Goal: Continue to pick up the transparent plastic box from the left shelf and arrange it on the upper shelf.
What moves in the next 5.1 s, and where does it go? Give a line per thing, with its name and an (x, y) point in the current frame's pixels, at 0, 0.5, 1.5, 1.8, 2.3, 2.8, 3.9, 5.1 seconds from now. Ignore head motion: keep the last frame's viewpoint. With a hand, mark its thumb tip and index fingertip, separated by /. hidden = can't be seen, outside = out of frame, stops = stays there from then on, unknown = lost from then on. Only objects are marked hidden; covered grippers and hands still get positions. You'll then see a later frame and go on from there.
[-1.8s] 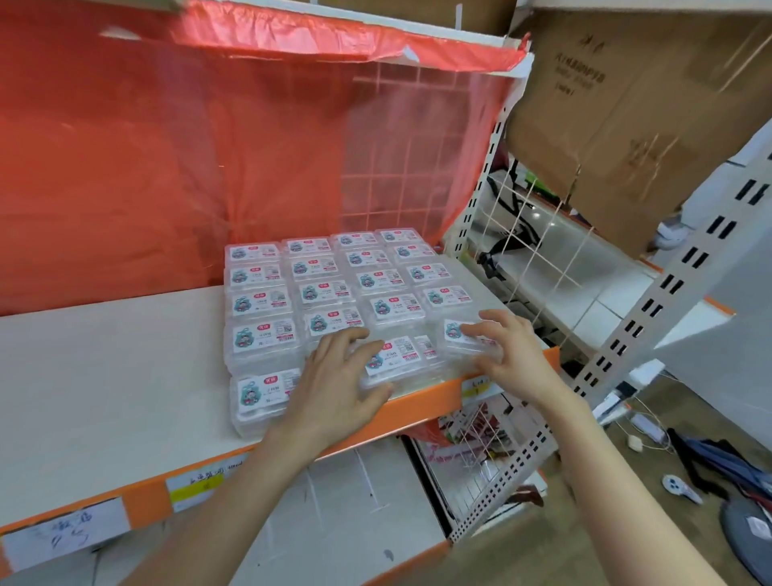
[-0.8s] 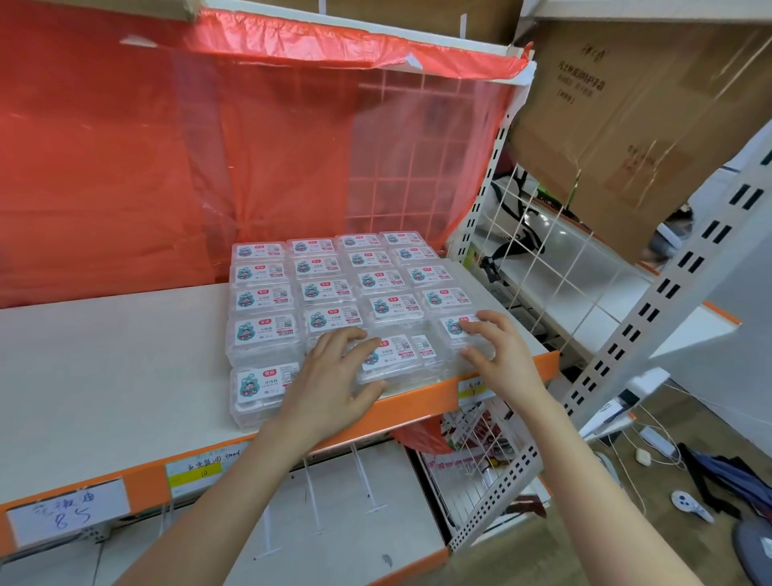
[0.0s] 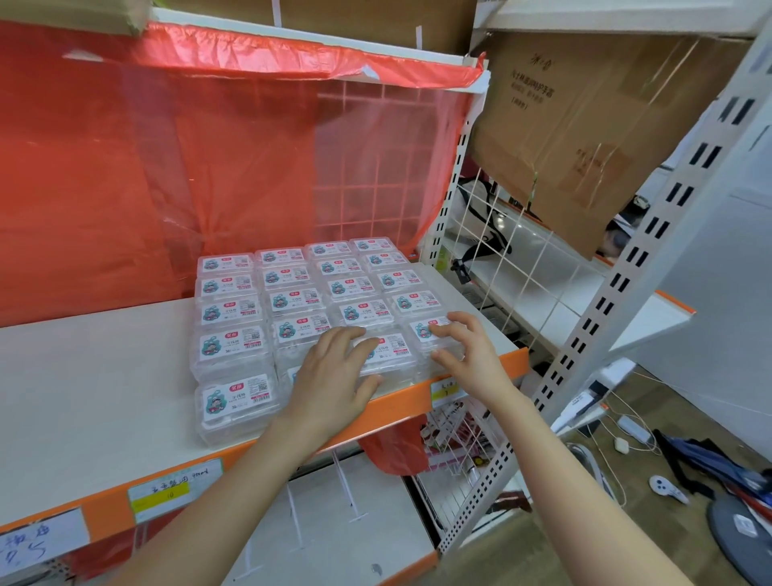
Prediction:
left hand: (378, 376)/(372, 350) (377, 403)/(381, 357) (229, 381)/(223, 362) (13, 458)/(22, 438) outside unknown
right hand: (432, 350)/(426, 327) (430, 349)/(426, 326) (270, 346)/(279, 335) (84, 404)/(114, 381) outside unknown

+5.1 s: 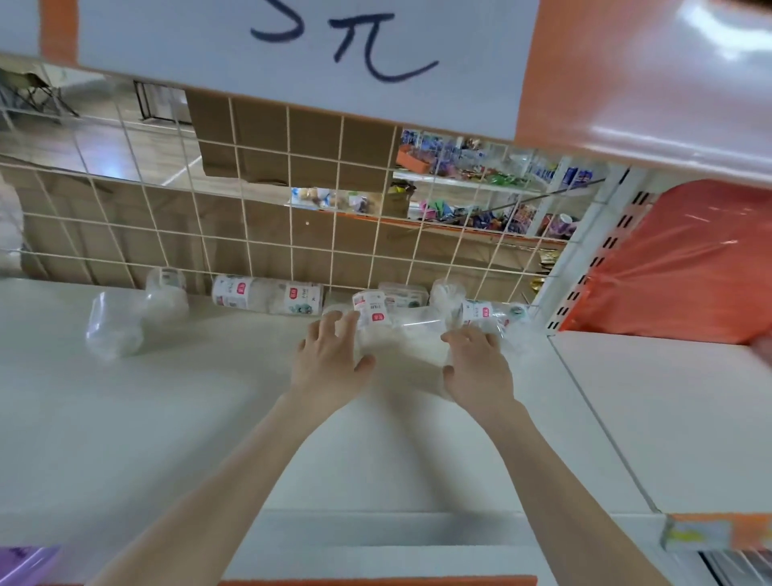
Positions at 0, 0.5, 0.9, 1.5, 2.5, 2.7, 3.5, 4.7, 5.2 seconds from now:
clear labeled plastic box: (404, 296) (404, 296) (404, 296) (404, 296) (400, 301) (399, 301) (377, 318) (322, 400) (320, 396)
clear plastic cup: (337, 320) (337, 316) (306, 326) (253, 343) (225, 358) stops
clear labeled plastic cup: (372, 314) (378, 319) (340, 356) (277, 355) hidden hidden (275, 340) stops
clear labeled plastic cup: (419, 321) (419, 321) (411, 335) (438, 340) (459, 340) stops
left hand: (369, 345)/(355, 303) (391, 351)/(392, 297) (349, 381)/(344, 335) (288, 362)/(279, 320) (320, 360)/(314, 332) (310, 366)/(303, 339) (357, 345)/(340, 300) (316, 422)/(309, 379) (303, 402)/(295, 385)
right hand: (453, 360)/(445, 329) (469, 377)/(470, 345) (398, 348)/(397, 321) (400, 343)/(390, 322) (403, 320)/(391, 291) (401, 314)/(387, 285) (387, 305)/(379, 302) (370, 321)/(368, 308) (354, 325)/(346, 301)

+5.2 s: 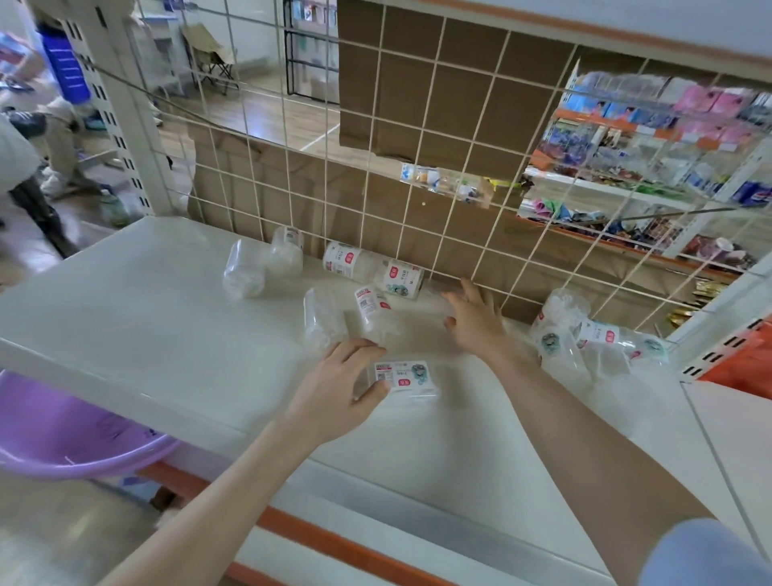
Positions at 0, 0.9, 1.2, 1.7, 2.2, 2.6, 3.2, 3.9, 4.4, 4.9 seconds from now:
clear labeled plastic box: (403, 378) (404, 380) (387, 376) (386, 373) (404, 381) (409, 372) (460, 371) (409, 401) (408, 405) (579, 531)
clear labeled plastic box: (449, 302) (442, 352) (434, 374) (431, 366) (495, 398) (492, 403) (493, 425) (487, 400) (489, 409) outside
left hand: (387, 380)/(382, 361) (429, 386)/(415, 301) (422, 389)/(422, 310) (427, 394)/(414, 316) (398, 397)/(388, 336) (403, 390)/(391, 332) (424, 411)/(422, 326) (402, 425)/(406, 369) (402, 427)/(406, 378) (578, 579)/(541, 491)
right hand: (448, 316)/(443, 289) (460, 325)/(437, 353) (454, 331)/(429, 367) (437, 389)/(435, 322) (490, 415)/(503, 377) (491, 407)/(506, 370) (477, 342)/(461, 332) (474, 415)/(487, 384) (475, 424)/(492, 400) outside/(703, 569)

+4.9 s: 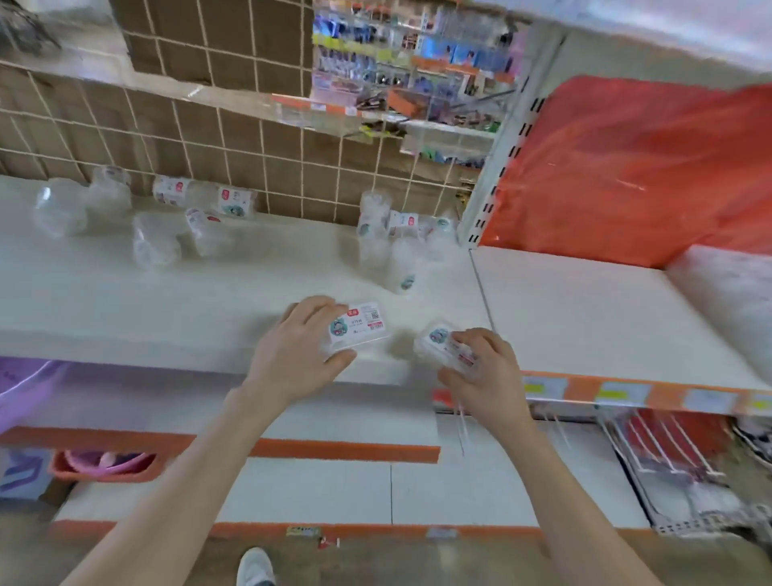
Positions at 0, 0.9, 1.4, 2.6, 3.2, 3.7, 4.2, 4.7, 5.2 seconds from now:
clear labeled plastic box: (355, 326) (759, 471) (769, 372) (726, 364) (721, 362) (724, 363) outside outside outside
clear labeled plastic box: (448, 348) outside outside outside outside outside outside stops
left hand: (352, 352)/(342, 319) outside/(750, 452) outside (770, 384)/(724, 354) (761, 383)/(720, 350) (766, 382)/(723, 347) outside outside outside
right hand: (444, 373)/(449, 341) outside outside outside outside outside outside outside outside

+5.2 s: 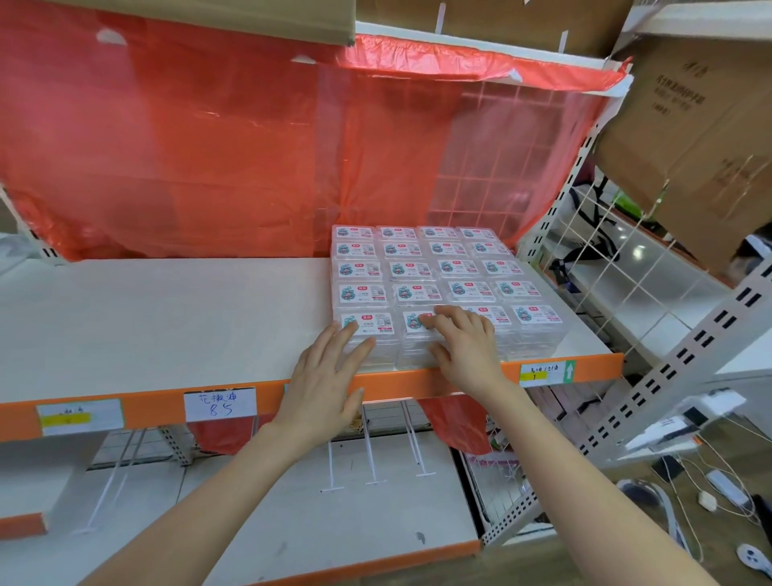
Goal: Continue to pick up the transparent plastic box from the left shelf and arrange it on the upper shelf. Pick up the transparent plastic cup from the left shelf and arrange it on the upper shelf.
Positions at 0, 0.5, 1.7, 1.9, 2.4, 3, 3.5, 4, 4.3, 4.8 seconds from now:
clear labeled plastic cup: hidden hidden outside outside outside outside outside (157, 289) (258, 270) (271, 256)
left hand: (360, 385)/(367, 338) (347, 368)/(346, 326) outside outside outside outside outside (143, 323)/(158, 285) (156, 313)/(179, 295) (149, 312)/(159, 303)
right hand: (436, 355)/(423, 330) (401, 338)/(404, 323) outside outside outside outside outside (147, 290)/(171, 259) (247, 270)/(264, 246) (260, 269)/(291, 233)

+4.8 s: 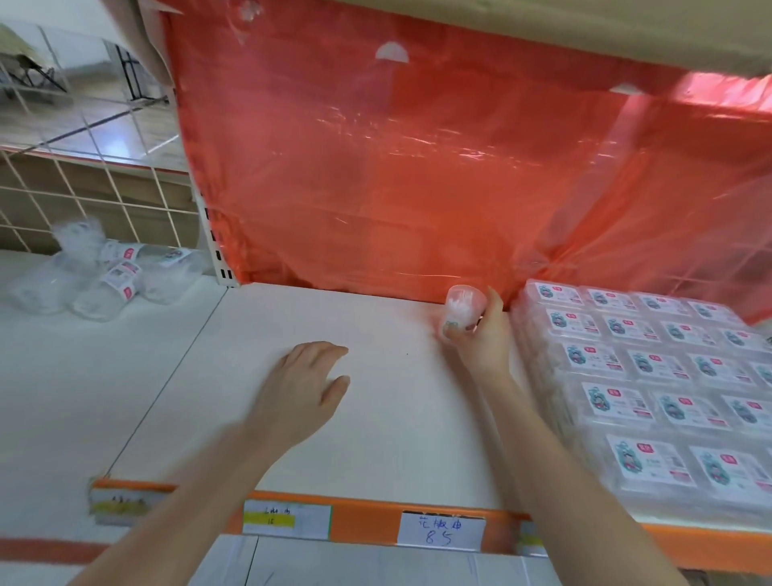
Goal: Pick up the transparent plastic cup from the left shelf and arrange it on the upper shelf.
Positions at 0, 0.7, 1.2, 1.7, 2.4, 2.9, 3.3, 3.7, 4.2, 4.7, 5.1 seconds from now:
clear labeled plastic cup: (461, 313) (463, 298) (461, 291) stops
clear labeled plastic cup: (172, 274) (172, 274) (172, 274) (172, 274) (172, 274) (179, 276) (178, 270) (195, 291) (137, 269) (229, 304) (238, 308)
clear labeled plastic cup: (109, 291) (109, 291) (109, 291) (109, 291) (109, 291) (98, 291) (64, 309) (62, 313) (15, 310) (52, 307) (66, 307)
left hand: (341, 375)/(340, 357) (350, 365)/(351, 345) (343, 371)/(346, 352) (339, 371)/(337, 360) (108, 294)/(95, 256) (97, 302)/(101, 264) (68, 328)/(78, 283) (86, 327)/(103, 291) (114, 289)/(113, 243) (100, 322)/(94, 278) (77, 333)/(86, 286)
right hand: (447, 328)/(485, 287) (447, 314)/(474, 293) (439, 307)/(472, 287) (389, 318)/(406, 296) (149, 325)/(180, 296) (152, 287)/(180, 266) (143, 267)/(175, 258) (181, 287)/(198, 270) (107, 249)/(144, 222) (202, 309)/(222, 263) (206, 307)/(233, 270)

